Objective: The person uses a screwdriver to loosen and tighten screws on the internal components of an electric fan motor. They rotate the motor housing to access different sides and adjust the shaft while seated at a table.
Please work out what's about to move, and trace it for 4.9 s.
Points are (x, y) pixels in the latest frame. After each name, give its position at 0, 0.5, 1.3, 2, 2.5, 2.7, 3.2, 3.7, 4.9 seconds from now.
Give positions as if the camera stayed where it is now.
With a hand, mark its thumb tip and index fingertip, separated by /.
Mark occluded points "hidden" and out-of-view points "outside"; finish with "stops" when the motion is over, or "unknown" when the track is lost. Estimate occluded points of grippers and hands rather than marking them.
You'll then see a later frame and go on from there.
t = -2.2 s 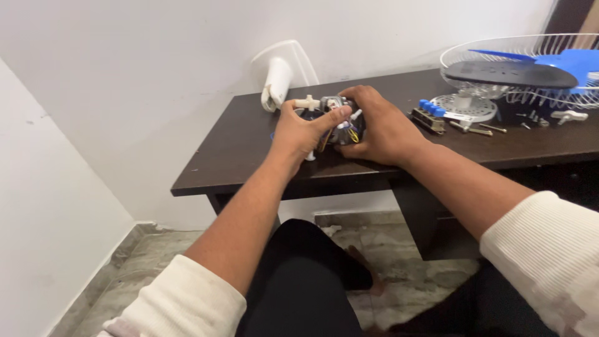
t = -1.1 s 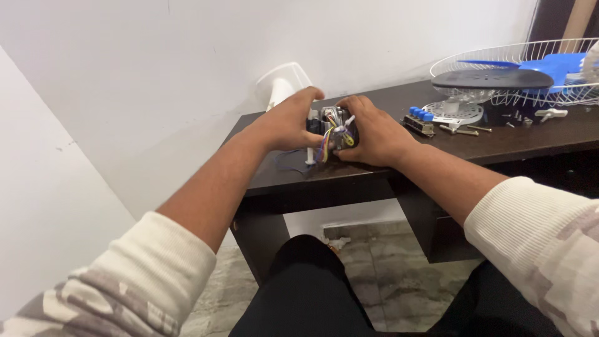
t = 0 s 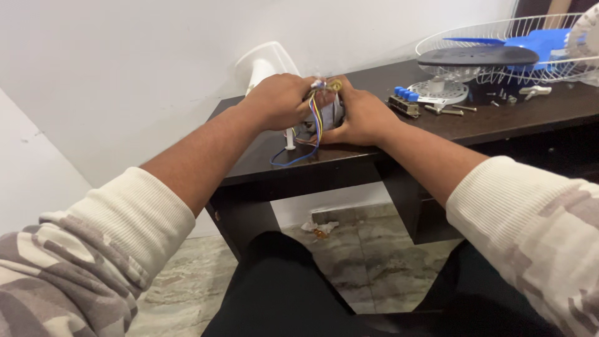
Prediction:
grey metal fan motor with coloured wires: (322, 112) (320, 108) (319, 108) (324, 109) (322, 106) (322, 105) (322, 101) (321, 101) (310, 90)
left hand: (333, 97)/(315, 93) (320, 82)/(295, 102) (313, 81)/(293, 97) (317, 98)/(295, 88) (315, 99)/(298, 83) (320, 108)/(300, 86) (314, 84)/(303, 91) (314, 87)/(307, 92) (299, 94)/(288, 75)
right hand: (320, 142)/(336, 85) (322, 139)/(335, 83) (316, 140)/(336, 83) (320, 138)/(328, 80) (320, 138)/(333, 80) (320, 139)/(333, 79) (323, 128)/(332, 74) (321, 128)/(332, 73) (321, 114)/(322, 69)

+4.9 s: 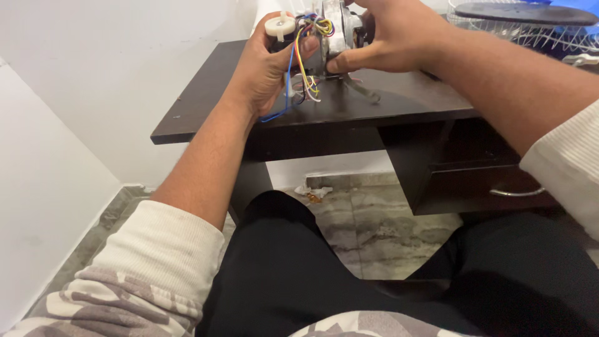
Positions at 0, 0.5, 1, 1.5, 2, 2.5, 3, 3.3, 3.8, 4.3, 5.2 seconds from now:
grey metal fan motor with coloured wires: (326, 39) (325, 35) (316, 30) (318, 35) (320, 42) (322, 37) (325, 39) (322, 41) (320, 29) (311, 20) (354, 48)
left hand: (312, 44)/(298, 18) (307, 45)/(293, 13) (291, 34)/(282, 10) (295, 30)/(290, 23) (301, 36)/(301, 56) (302, 32)/(303, 52) (303, 35)/(298, 56) (300, 34)/(299, 56) (299, 30)/(291, 30) (290, 15)/(272, 8) (350, 98)/(336, 12)
right hand: (336, 73)/(342, 12) (334, 64)/(337, 12) (328, 29)/(365, 20) (316, 17)/(345, 27) (330, 3)/(355, 26) (387, 21)/(389, 5) (350, 59)/outside (360, 35)/outside (337, 43)/outside outside outside/(338, 27)

